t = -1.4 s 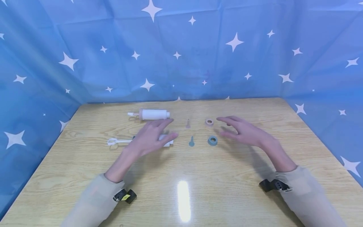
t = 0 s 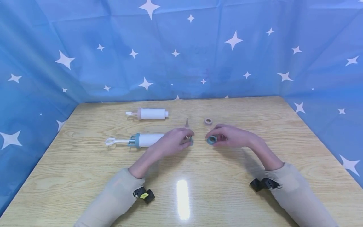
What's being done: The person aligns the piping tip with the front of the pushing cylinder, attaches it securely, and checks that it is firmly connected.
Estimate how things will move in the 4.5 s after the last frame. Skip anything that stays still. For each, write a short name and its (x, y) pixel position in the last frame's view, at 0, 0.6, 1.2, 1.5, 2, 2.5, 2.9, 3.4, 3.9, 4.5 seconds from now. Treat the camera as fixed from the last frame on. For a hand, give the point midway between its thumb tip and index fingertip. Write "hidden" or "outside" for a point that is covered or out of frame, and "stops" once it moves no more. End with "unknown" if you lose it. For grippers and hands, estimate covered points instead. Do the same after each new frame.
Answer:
teal piping tip: (191, 141) (191, 143) (191, 137) (189, 133) (189, 130) (192, 130) (193, 132) (194, 133) (197, 130) (206, 132)
teal coupler ring: (212, 140) (212, 141) (209, 131) (209, 129) (208, 127) (205, 128) (203, 130) (203, 131) (203, 130) (201, 133)
left hand: (198, 140) (197, 142) (197, 137) (196, 134) (195, 133) (199, 132) (201, 132) stops
right hand: (214, 143) (216, 142) (214, 131) (214, 130) (214, 128) (212, 129) (210, 131) (210, 133) (210, 131) (207, 136)

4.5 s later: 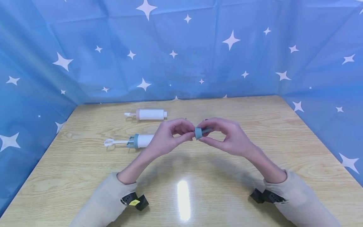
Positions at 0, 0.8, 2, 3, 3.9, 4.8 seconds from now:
white piping cylinder with teal cap: (145, 141) (145, 141) (145, 141) (145, 141) (152, 141) (160, 133)
left hand: (199, 134) (198, 134) (190, 131) (167, 136) (158, 142) (170, 134)

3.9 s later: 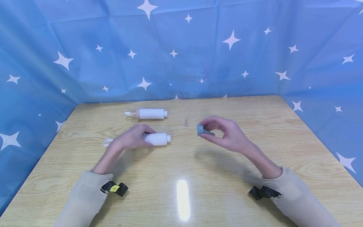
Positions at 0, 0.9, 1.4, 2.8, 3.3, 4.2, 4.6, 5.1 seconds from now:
white piping cylinder with teal cap: (153, 139) (162, 131) (169, 133) (174, 136) stops
left hand: (159, 141) (170, 133) (178, 136) (185, 138) stops

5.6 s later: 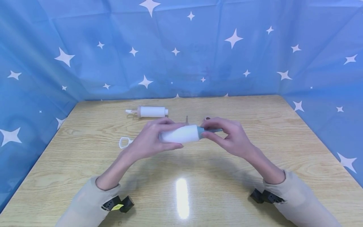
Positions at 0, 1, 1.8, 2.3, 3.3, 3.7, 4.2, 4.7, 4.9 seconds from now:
teal piping tip: (212, 131) (212, 131) (214, 134) (216, 128) (207, 130) (205, 133) (205, 137) (205, 140) (205, 141)
teal coupler ring: (201, 132) (201, 132) (203, 134) (206, 129) (200, 130) (198, 134) (199, 137) (198, 140) (198, 141)
left hand: (188, 136) (187, 137) (189, 138) (187, 136) (177, 134) (177, 137) (178, 139) (179, 142) (178, 142)
right hand: (208, 132) (205, 134) (206, 136) (210, 131) (214, 131) (215, 135) (216, 138) (215, 141) (215, 142)

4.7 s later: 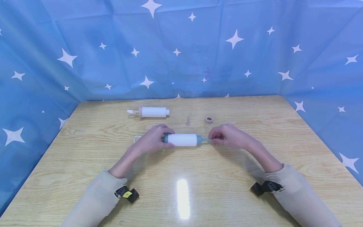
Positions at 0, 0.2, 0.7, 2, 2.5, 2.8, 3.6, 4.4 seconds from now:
left hand: (180, 142) (179, 142) (180, 139) (183, 126) (188, 121) (190, 120) (195, 119) (193, 124)
right hand: (216, 141) (216, 142) (216, 141) (221, 124) (215, 118) (213, 118) (211, 121) (212, 124)

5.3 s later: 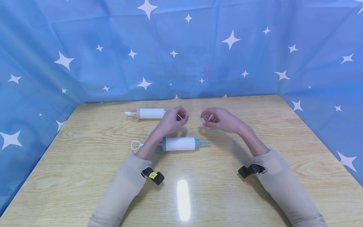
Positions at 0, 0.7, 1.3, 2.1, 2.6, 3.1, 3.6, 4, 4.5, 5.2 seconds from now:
pale pink piping tip: (186, 118) (179, 125) (177, 129) (178, 131) (180, 128) (182, 129) (181, 130) (190, 130) (193, 133) (193, 133)
pale pink coupler ring: (203, 120) (195, 121) (188, 127) (186, 129) (187, 127) (187, 127) (185, 129) (185, 130) (183, 132) (183, 133)
left hand: (192, 119) (186, 125) (181, 132) (186, 134) stops
right hand: (207, 122) (200, 123) (193, 128) (192, 131) (193, 130) (193, 129) (192, 130) (191, 132) (190, 135) (189, 135)

